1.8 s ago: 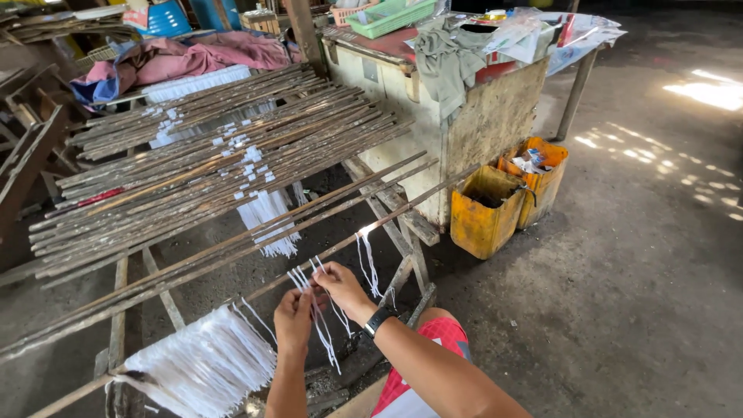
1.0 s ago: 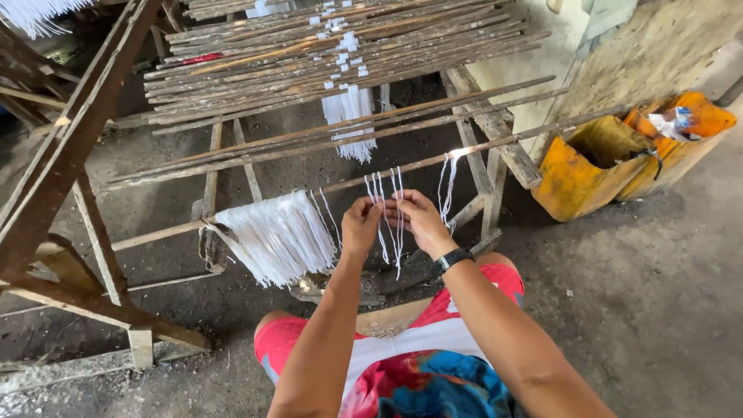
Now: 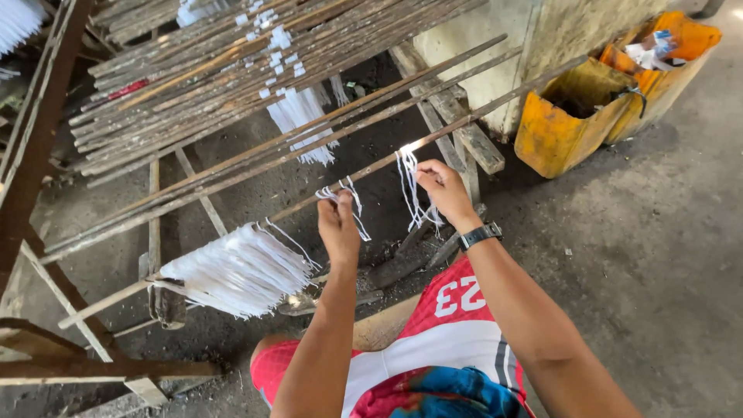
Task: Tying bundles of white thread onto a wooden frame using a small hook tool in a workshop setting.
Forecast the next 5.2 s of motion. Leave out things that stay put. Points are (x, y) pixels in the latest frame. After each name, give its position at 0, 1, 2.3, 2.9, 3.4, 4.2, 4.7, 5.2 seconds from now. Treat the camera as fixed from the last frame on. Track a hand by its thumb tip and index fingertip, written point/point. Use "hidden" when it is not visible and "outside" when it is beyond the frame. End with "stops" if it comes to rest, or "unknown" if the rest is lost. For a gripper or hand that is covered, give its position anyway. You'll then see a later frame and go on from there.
white thread strand: (341, 203) (262, 227) (260, 232) (305, 232) (316, 246) (304, 244) (301, 238) (295, 237)
looped white thread strands: (354, 200) (270, 223) (304, 226) (317, 223) (325, 233) stops
left hand: (342, 201)/(344, 202) (272, 272)/(275, 264) (243, 241)/(240, 229) (286, 224)/(286, 219) (294, 236)/(295, 229) (290, 241)/(292, 241) (286, 239)/(301, 239) (282, 238)/(293, 240)
right hand: (415, 176)/(414, 168) (292, 221)/(289, 213) (297, 227)/(294, 227) (310, 222)/(310, 219) (316, 228)/(314, 222) (318, 231)/(317, 226) (312, 232)/(316, 217) (309, 225)/(309, 228)

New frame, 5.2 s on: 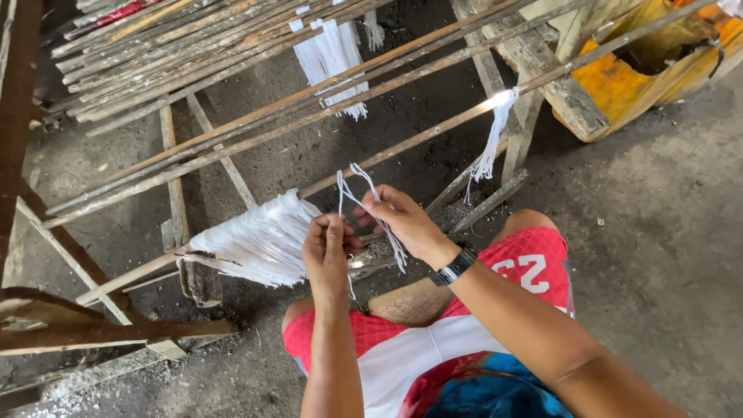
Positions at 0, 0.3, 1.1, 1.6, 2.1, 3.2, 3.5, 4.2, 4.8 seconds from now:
white thread strand: (342, 215) (349, 206) (348, 212) (325, 213) (334, 215) (334, 215) (343, 225) (342, 236) (341, 229)
looped white thread strands: (378, 209) (370, 204) (364, 212) (368, 204) (370, 213) (367, 208) (353, 212) (351, 199) (351, 199)
left hand: (333, 219)/(343, 220) (356, 231)/(355, 224) (347, 193)/(350, 192) (327, 201)/(329, 198) (360, 206)/(357, 201) (341, 211)/(356, 215) (341, 229)/(361, 226) (347, 254)/(352, 255) (328, 239)/(348, 229)
right hand: (364, 203)/(362, 205) (351, 206)/(352, 197) (352, 207)/(350, 203) (366, 197)/(367, 190) (362, 212)/(365, 204) (359, 198)/(358, 187) (331, 219)/(331, 213) (374, 205)/(373, 190) (354, 274)/(349, 260)

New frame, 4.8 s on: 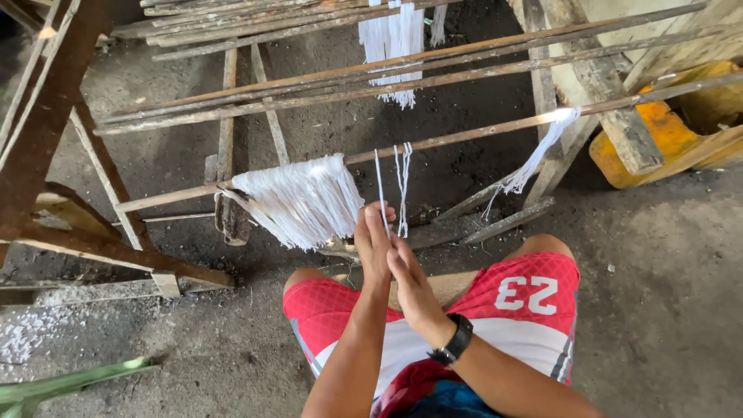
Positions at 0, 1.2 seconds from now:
left hand: (367, 210)/(385, 206) (387, 248)/(391, 251)
right hand: (391, 246)/(383, 234) (367, 206)/(369, 207)

